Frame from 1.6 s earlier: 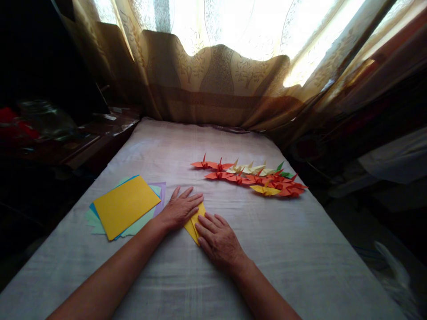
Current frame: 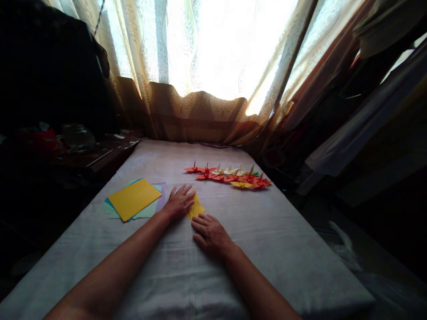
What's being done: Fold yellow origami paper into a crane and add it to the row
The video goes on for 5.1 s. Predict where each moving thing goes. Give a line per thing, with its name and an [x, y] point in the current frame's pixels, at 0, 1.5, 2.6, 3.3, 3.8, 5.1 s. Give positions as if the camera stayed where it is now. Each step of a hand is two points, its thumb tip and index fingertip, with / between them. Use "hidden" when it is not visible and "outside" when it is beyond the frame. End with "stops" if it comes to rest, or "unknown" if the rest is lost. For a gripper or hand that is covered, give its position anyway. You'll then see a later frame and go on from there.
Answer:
left hand: [191, 203]/[195, 194] [194, 205]/[194, 196] [194, 204]/[195, 196] [200, 221]/[198, 210] [199, 224]/[197, 210] [191, 205]/[191, 200]
right hand: [193, 237]/[189, 225] [193, 236]/[189, 226] [196, 237]/[192, 237] [205, 211]/[202, 209] [204, 213]/[201, 208] [212, 201]/[220, 189]

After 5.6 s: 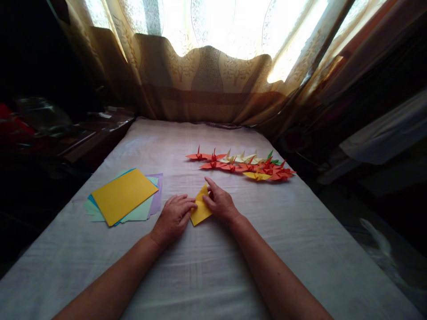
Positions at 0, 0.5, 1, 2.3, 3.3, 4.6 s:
left hand: [190, 210]/[198, 209] [192, 211]/[198, 207] [189, 209]/[196, 203] [192, 204]/[190, 209] [197, 199]/[196, 204] [194, 197]/[192, 206]
right hand: [206, 197]/[204, 177] [206, 216]/[203, 216] [212, 209]/[210, 212] [213, 203]/[207, 206] [213, 202]/[206, 207] [203, 204]/[199, 203]

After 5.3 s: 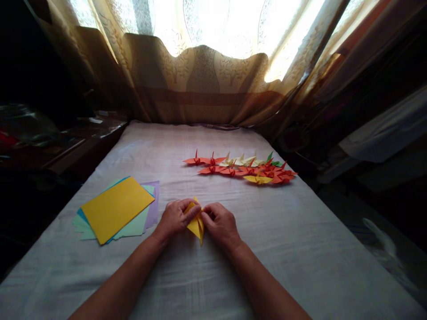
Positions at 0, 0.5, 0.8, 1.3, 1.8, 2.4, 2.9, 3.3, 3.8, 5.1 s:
partly folded yellow origami paper: [196, 222] [196, 222] [195, 220] [194, 217] [195, 217] [195, 215] [197, 217] [199, 216] stops
left hand: [199, 206]/[198, 211] [196, 208]/[198, 206] [188, 218]/[189, 202] [182, 215]/[187, 214] [184, 214]/[188, 212] [187, 206]/[191, 203] [189, 213]/[191, 207] [189, 211]/[192, 207] [193, 208]/[195, 212] [193, 212]/[192, 216]
right hand: [204, 213]/[203, 215] [204, 211]/[202, 214] [205, 211]/[203, 210] [197, 213]/[203, 215] [192, 210]/[203, 213] [193, 206]/[202, 210] [198, 200]/[201, 211] [196, 196]/[195, 196] [198, 197]/[198, 195] [196, 192]/[197, 194]

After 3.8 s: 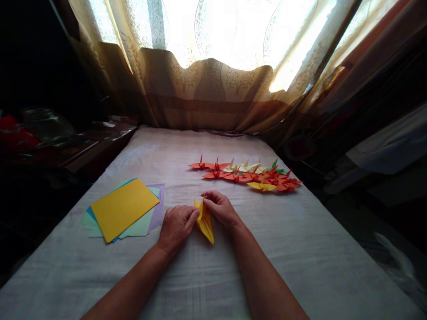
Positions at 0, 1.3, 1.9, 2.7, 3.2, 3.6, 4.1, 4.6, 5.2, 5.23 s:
partly folded yellow origami paper: [204, 221] [204, 218] [203, 221] [202, 215] stops
left hand: [197, 212]/[199, 216] [197, 216]/[196, 220] [195, 216]/[198, 204] [194, 215]/[198, 203] [194, 212]/[196, 198] [199, 219]/[206, 212] [202, 219]/[205, 210] [201, 213]/[204, 203] stops
right hand: [202, 201]/[203, 200] [201, 196]/[201, 199] [208, 215]/[206, 215] [204, 238]/[197, 227] [202, 237]/[196, 231] [203, 236]/[195, 229] [201, 238]/[195, 232] [201, 239]/[195, 231] stops

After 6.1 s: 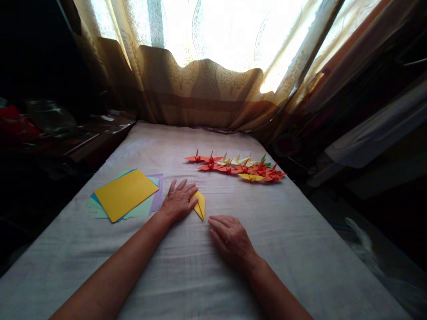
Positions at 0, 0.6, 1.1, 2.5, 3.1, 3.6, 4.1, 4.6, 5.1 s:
left hand: [196, 198]/[198, 190] [187, 205]/[188, 200] [186, 210]/[188, 209] [188, 218]/[190, 208] [197, 226]/[197, 212] [203, 222]/[202, 213] [196, 205]/[200, 200] [194, 208]/[196, 203] [196, 206]/[197, 205]
right hand: [213, 230]/[205, 222] [203, 216]/[204, 202] [200, 214]/[203, 198] [204, 213]/[208, 196] [203, 194]/[199, 188] [204, 200]/[198, 194] [204, 197]/[204, 198] [204, 207]/[203, 207] [205, 207]/[201, 207]

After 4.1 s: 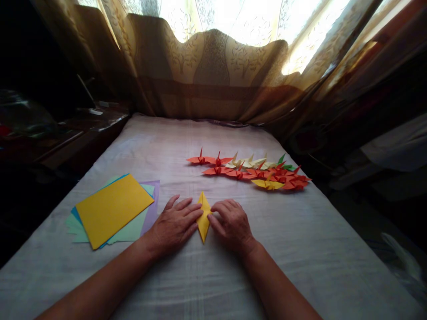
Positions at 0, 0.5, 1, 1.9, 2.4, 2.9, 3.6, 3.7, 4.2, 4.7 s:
left hand: [198, 224]/[203, 214] [195, 226]/[198, 218] [198, 225]/[199, 221] [195, 226]/[204, 215] [194, 227]/[205, 216] [196, 231]/[203, 222] [195, 224]/[199, 222] stops
right hand: [208, 214]/[209, 213] [209, 225]/[207, 224] [210, 226]/[205, 224] [205, 233]/[203, 211] [203, 233]/[202, 209] [212, 235]/[212, 212] [208, 225]/[205, 219] [207, 224]/[204, 220] [208, 221]/[205, 221] [204, 223]/[202, 223]

